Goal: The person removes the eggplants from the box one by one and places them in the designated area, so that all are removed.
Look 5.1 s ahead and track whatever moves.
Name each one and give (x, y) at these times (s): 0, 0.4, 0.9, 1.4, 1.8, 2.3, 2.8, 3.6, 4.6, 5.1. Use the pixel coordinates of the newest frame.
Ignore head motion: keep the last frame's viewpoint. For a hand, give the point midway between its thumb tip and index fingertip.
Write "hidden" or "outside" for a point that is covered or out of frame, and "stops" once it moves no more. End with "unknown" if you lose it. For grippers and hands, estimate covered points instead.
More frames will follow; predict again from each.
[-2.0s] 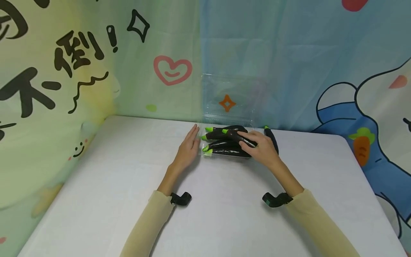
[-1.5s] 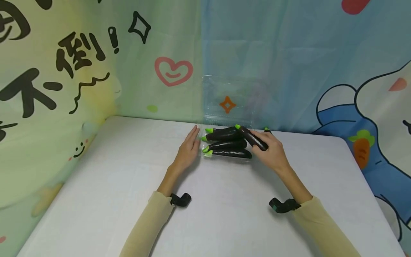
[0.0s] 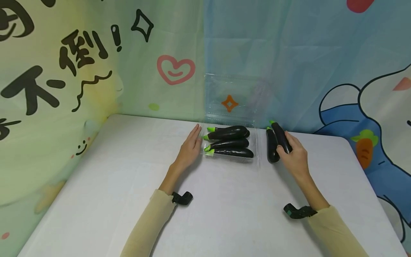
dark eggplant with green stem: (281, 137) (285, 139) (289, 139) (290, 140) (288, 140) (289, 141) (287, 141) stops
right hand: (286, 137) (288, 138) stops

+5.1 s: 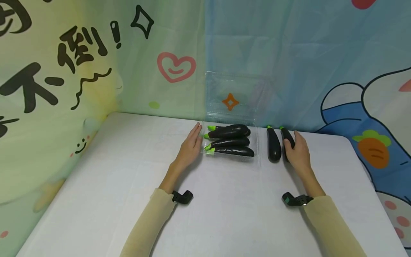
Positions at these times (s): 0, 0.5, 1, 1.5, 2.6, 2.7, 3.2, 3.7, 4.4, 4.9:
dark eggplant with green stem: (228, 133) (228, 133) (228, 133) (228, 133) (222, 134) (222, 133) (222, 134) (222, 134) (245, 133) (259, 133)
right hand: (294, 134) (277, 127) (253, 133) (236, 133) (221, 133) (221, 133) (221, 134) (223, 134) (246, 133) (262, 133)

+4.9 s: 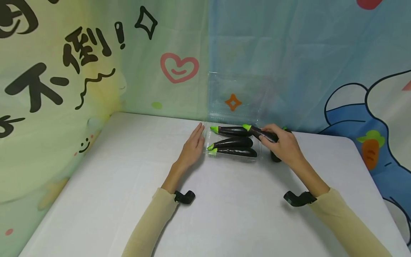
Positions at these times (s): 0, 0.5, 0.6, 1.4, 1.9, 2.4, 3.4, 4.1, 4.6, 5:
dark eggplant with green stem: (262, 133) (271, 134) (272, 135) (293, 133) (301, 134) (307, 135) (313, 139) (315, 141) (315, 141) (308, 141)
right hand: (265, 133) (274, 136) (275, 136) (294, 133) (304, 132) (311, 135) (316, 139) (317, 141) (316, 140) (314, 140)

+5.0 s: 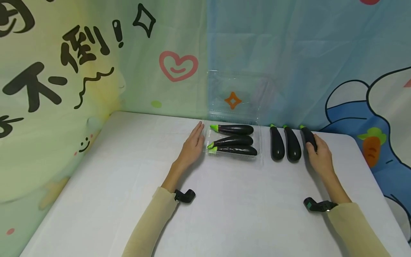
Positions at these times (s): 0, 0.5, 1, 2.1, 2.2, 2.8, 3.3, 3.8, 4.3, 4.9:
right hand: (314, 138) (314, 135) (312, 137) (312, 137) (313, 137) (312, 137) (312, 137) (312, 137) (312, 131) (278, 138)

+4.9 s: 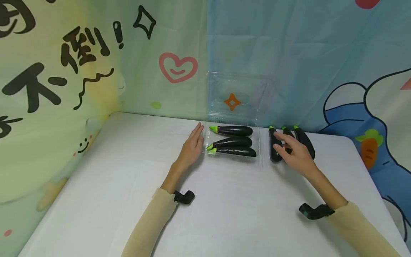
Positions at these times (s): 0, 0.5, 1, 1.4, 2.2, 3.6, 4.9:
dark eggplant with green stem: (234, 151) (234, 151) (234, 151) (231, 150) (229, 150) (229, 150) (240, 144)
right hand: (277, 139) (250, 147) (240, 147) (235, 147) (230, 148) (229, 149) (242, 139)

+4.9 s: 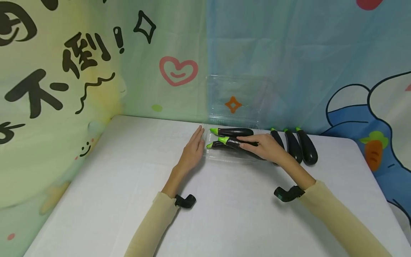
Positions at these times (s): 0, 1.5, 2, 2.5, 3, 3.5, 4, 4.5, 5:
dark eggplant with green stem: (241, 146) (270, 151) (278, 152) (283, 157) (286, 166) (287, 170) (285, 176) (282, 184) (282, 189)
right hand: (243, 141) (274, 150) (281, 151) (286, 156) (286, 165) (288, 168) (287, 174) (285, 179) (284, 185)

